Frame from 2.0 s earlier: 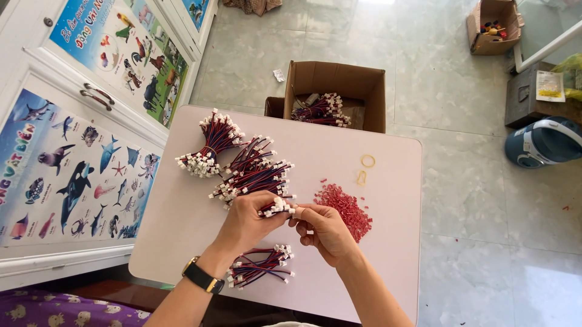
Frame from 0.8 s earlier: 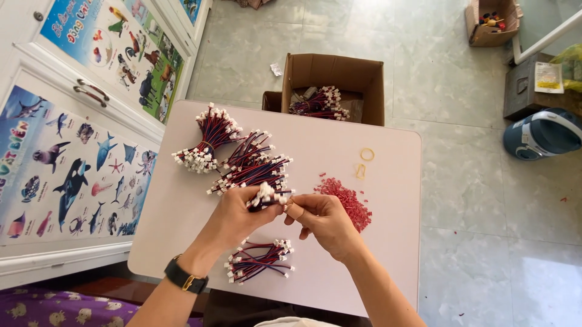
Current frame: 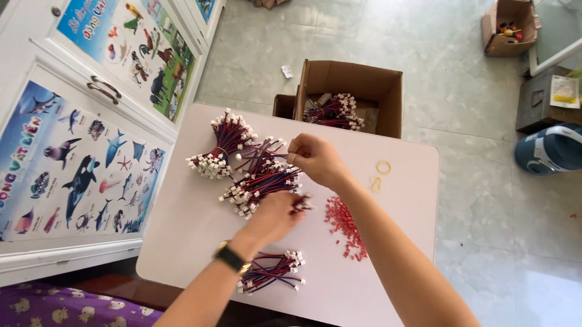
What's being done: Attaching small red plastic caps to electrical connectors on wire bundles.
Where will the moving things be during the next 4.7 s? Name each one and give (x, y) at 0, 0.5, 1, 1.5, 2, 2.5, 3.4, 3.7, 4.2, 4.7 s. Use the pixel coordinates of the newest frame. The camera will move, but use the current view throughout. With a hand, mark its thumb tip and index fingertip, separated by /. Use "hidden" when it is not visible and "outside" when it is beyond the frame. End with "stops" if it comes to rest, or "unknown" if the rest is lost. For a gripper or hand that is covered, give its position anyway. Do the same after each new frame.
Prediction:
bundle of red and blue wires with white connectors: (296, 205) (323, 214) (306, 204) (301, 232) (295, 210) (254, 201) (332, 205) (322, 211) (310, 221) (307, 226)
single red and blue wire: (275, 155) (353, 184) (324, 214) hidden hidden hidden hidden hidden hidden hidden
single red and blue wire: hidden (320, 183) (320, 183) (320, 183) (320, 183) (332, 193) (354, 212) (340, 214) hidden hidden
left hand: (302, 215)/(301, 210) (322, 224)/(321, 214) (322, 214)/(321, 211) (313, 242)/(321, 232) (307, 232)/(308, 224) (270, 202)/(274, 214) (349, 217)/(346, 220) (342, 219)/(335, 225) (317, 235)/(327, 220) (318, 225)/(326, 221)
right hand: (291, 159)/(291, 152) (384, 189)/(381, 181) (332, 215)/(335, 204) (323, 232)/(315, 236) (316, 229)/(306, 231) (284, 173)/(282, 171) (361, 215)/(357, 211) (340, 218)/(338, 219) (335, 224)/(339, 208) (327, 215)/(319, 215)

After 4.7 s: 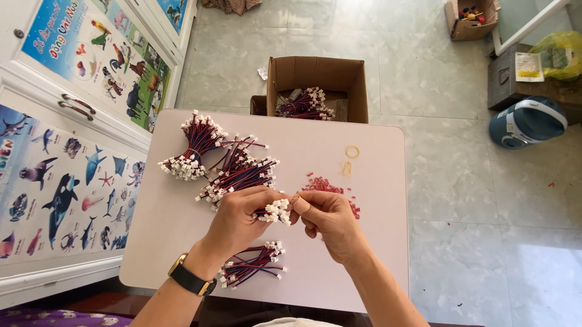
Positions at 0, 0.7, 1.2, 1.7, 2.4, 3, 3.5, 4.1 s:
bundle of red and blue wires with white connectors: (274, 212) (267, 187) (250, 189) (312, 216) (275, 194) (265, 199) (271, 202) (263, 190)
single red and blue wire: (252, 144) (252, 144) (258, 144) (306, 140) (293, 207) hidden hidden hidden
left hand: (285, 209)/(291, 204) (282, 203)/(278, 204) (261, 191)/(264, 203) (304, 218)/(309, 213) (296, 206)/(281, 216) (292, 209)/(290, 209) (280, 208)/(278, 208) (284, 208)/(275, 210)
right hand: (295, 200)/(289, 201) (295, 194)/(291, 197) (274, 149)/(274, 138) (330, 145)/(331, 138) (295, 199)/(291, 203) (296, 200)/(291, 199) (290, 203)/(285, 207) (286, 203)/(282, 205)

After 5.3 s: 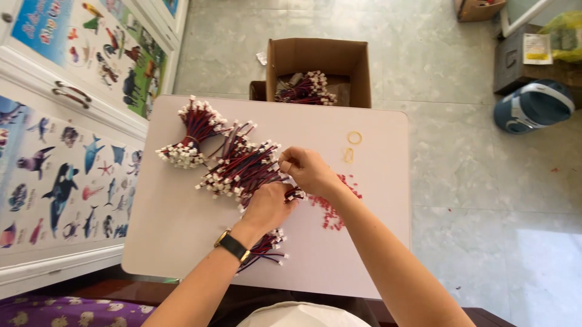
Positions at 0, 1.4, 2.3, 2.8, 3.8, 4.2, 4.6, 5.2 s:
bundle of red and blue wires with white connectors: (291, 194) (268, 189) (263, 182) (266, 146) (316, 152) (292, 172) (280, 186) (268, 193)
single red and blue wire: hidden hidden hidden (275, 181) (291, 196) (300, 193) hidden hidden
left hand: (295, 202)/(291, 198) (283, 197)/(276, 206) (284, 189)/(275, 195) (277, 159)/(271, 156) (313, 161)/(308, 157) (305, 187)/(294, 193) (289, 195)/(289, 197) (286, 200)/(284, 204)
right hand: (284, 166)/(282, 165) (288, 196)/(293, 172) (277, 188)/(273, 186) (294, 182)/(295, 178) (306, 195)/(304, 192) (306, 194)/(314, 180) (300, 192)/(297, 192) (290, 195)/(285, 200)

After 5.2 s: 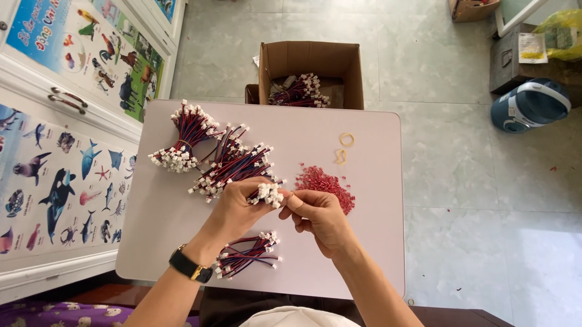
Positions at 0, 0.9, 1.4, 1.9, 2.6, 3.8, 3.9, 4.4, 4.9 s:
bundle of red and blue wires with white connectors: (266, 195) (255, 163) (315, 154) (273, 183) (264, 197) (301, 204) (304, 203) (308, 205) (275, 185)
single red and blue wire: hidden (267, 187) (279, 196) (285, 198) hidden hidden hidden hidden hidden
single red and blue wire: hidden hidden hidden hidden hidden (276, 184) (275, 179) (291, 174) (295, 196)
left hand: (283, 202)/(281, 206) (263, 170)/(262, 169) (310, 162)/(305, 156) (288, 194)/(278, 199) (281, 196)/(282, 197) (292, 210)/(301, 196) (294, 204)/(306, 192) (299, 200)/(300, 195) (292, 190)/(281, 204)
right hand: (288, 197)/(283, 202) (287, 194)/(284, 183) (280, 204)/(283, 196) (287, 200)/(293, 190) (285, 191)/(282, 192) (302, 177)/(299, 175) (297, 172)/(293, 174) (302, 174)/(303, 168) (302, 200)/(303, 190)

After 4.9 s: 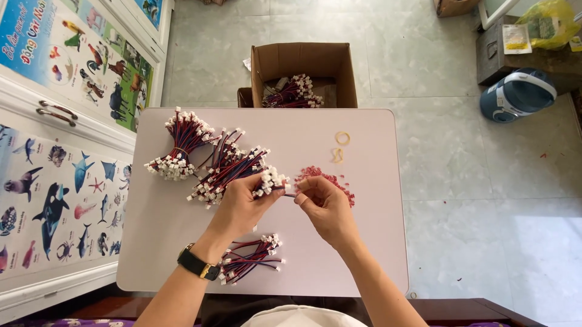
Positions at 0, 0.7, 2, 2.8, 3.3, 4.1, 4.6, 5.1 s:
bundle of red and blue wires with white connectors: (268, 183) (275, 195) (224, 194) (279, 192) (283, 186) (266, 210) (257, 213) (226, 203)
single red and blue wire: hidden hidden (229, 157) (311, 151) (309, 216) (285, 210) hidden hidden
left hand: (286, 188)/(276, 202) (289, 198)/(295, 194) (241, 206)/(234, 202) (286, 204)/(280, 201) (291, 198)/(288, 200) (284, 213)/(280, 220) (272, 210)/(276, 214) (244, 210)/(245, 216)
right hand: (296, 198)/(297, 188) (296, 190)/(291, 191) (233, 157)/(239, 156) (312, 124)/(315, 125) (323, 202)/(321, 201) (289, 209)/(296, 196) (281, 208)/(277, 209) (266, 171)/(260, 168)

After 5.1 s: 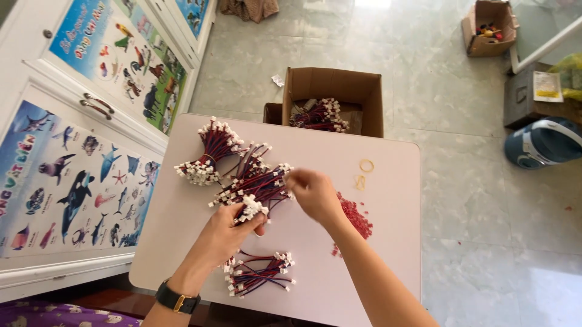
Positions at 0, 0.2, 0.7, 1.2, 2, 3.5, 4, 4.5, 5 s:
bundle of red and blue wires with white connectors: (248, 210) (246, 211) (312, 206) (308, 199) (306, 212) (274, 207) (248, 208) (320, 201) (316, 203)
single red and blue wire: hidden hidden (278, 166) (358, 154) (321, 214) hidden hidden hidden hidden
single red and blue wire: hidden hidden hidden hidden hidden hidden (279, 175) (281, 145) (375, 251)
left hand: (265, 219)/(265, 224) (261, 218)/(263, 226) (314, 217)/(306, 211) (317, 212)/(312, 208) (327, 219)/(315, 222) (296, 223)/(294, 223) (265, 212)/(268, 224) (322, 211)/(321, 200) (315, 211)/(316, 205)
right hand: (288, 183)/(283, 179) (278, 169)/(275, 167) (295, 165)/(292, 159) (374, 171)/(372, 164) (324, 220)/(321, 220) (301, 218)/(298, 221) (290, 174)/(288, 165) (305, 152)/(301, 146) (410, 223)/(398, 220)

